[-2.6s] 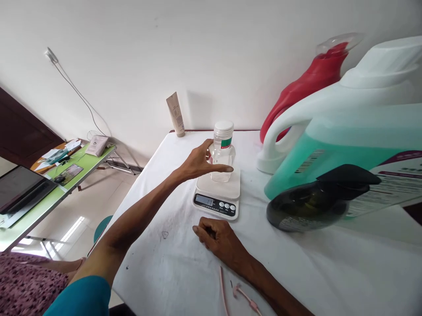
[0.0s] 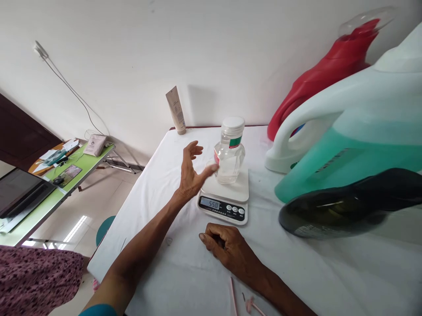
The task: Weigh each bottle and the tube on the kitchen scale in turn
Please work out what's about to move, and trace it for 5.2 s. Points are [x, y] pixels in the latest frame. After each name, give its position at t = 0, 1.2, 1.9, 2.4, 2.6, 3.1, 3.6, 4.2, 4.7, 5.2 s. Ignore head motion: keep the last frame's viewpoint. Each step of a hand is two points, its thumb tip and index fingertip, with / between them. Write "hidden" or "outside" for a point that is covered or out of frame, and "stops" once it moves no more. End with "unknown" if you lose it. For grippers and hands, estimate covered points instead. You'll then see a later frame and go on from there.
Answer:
small clear bottle with white cap: [229, 153] [193, 110] stops
dark olive pump bottle: [343, 209] [343, 209] [343, 209] [292, 174] [238, 150] [226, 149] stops
left hand: [218, 163]/[202, 146] [200, 120]/[189, 116] [363, 247]/[324, 192] [323, 203]/[295, 178] [256, 166]/[240, 152] [241, 164]/[226, 150] [192, 153]/[195, 166] [198, 159]/[197, 168] stops

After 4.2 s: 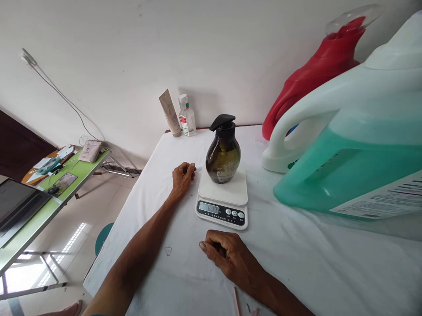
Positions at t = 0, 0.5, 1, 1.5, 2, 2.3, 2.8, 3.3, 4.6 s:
dark olive pump bottle: [223, 153] [223, 153] [223, 153] [223, 153] [213, 114] [208, 108] [212, 107] [205, 96] [205, 96]
translucent jug of green liquid: [359, 167] [359, 167] [359, 167] [359, 167] [359, 167] [359, 167] [359, 167] hidden [239, 141]
left hand: [195, 163]/[195, 173] [195, 164]/[195, 173] [196, 164]/[196, 173] [235, 183]/[210, 148] [222, 129]/[208, 124] [216, 120]/[204, 117] [224, 121]/[208, 115] unknown

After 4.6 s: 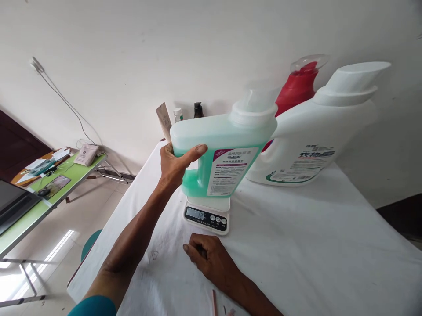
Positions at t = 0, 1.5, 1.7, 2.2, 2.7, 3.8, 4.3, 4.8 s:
translucent jug of green liquid: [221, 154] [213, 155] [213, 155] [213, 155] [213, 155] [178, 140] [161, 135] [164, 134]
left hand: [204, 145]/[192, 154] [177, 173]/[173, 186] [178, 175]/[174, 186] [180, 177]/[175, 187] [180, 176]/[175, 187] [161, 129]/[159, 143] [152, 123]/[149, 137] [151, 120]/[149, 134]

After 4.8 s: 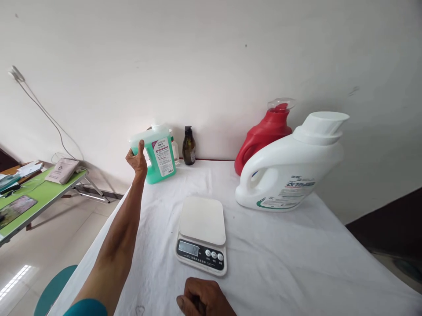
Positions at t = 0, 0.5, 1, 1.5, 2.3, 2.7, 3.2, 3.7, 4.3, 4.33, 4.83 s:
white detergent jug: [290, 170] [290, 170] [291, 172] [300, 162] [203, 184] [205, 183] [202, 181] stops
left hand: [141, 140]/[139, 154] [206, 159]/[186, 145] [310, 165]/[281, 168] [294, 141]/[258, 159] [184, 170]/[164, 184] [187, 171]/[167, 184] [157, 164]/[169, 179] [160, 193]/[162, 207] [167, 198]/[164, 209] stops

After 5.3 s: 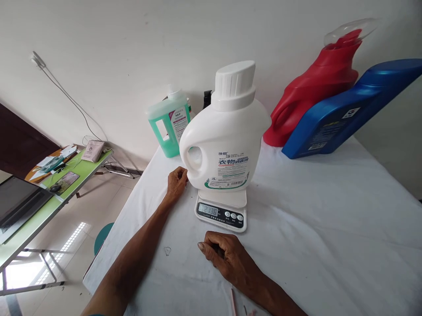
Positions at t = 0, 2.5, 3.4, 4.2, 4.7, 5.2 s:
white detergent jug: [225, 140] [209, 136] [155, 143] stops
red detergent jug: [313, 90] [313, 90] [313, 90] [313, 90] [292, 104] [275, 115]
left hand: [189, 170]/[187, 178] [185, 128]/[182, 139] [130, 134]/[134, 151] [298, 106]/[267, 106] unknown

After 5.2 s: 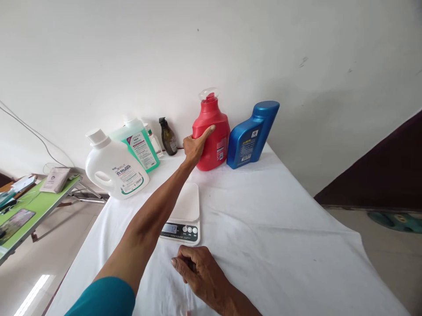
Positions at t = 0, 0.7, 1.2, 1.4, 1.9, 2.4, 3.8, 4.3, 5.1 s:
red detergent jug: [211, 138] [172, 156] [168, 172] stops
left hand: [210, 127]/[201, 140] [155, 148]/[143, 167] [154, 168]/[141, 182] [152, 168]/[141, 182] [134, 186]/[149, 187] [129, 197]/[148, 199] [136, 197]/[151, 203] stops
right hand: [172, 259]/[186, 274] [172, 257]/[186, 273] [171, 257]/[186, 274] [172, 256]/[187, 274] [167, 261]/[182, 276] [159, 270]/[174, 286] [156, 268]/[172, 281] [156, 267]/[171, 280] [159, 269]/[182, 274]

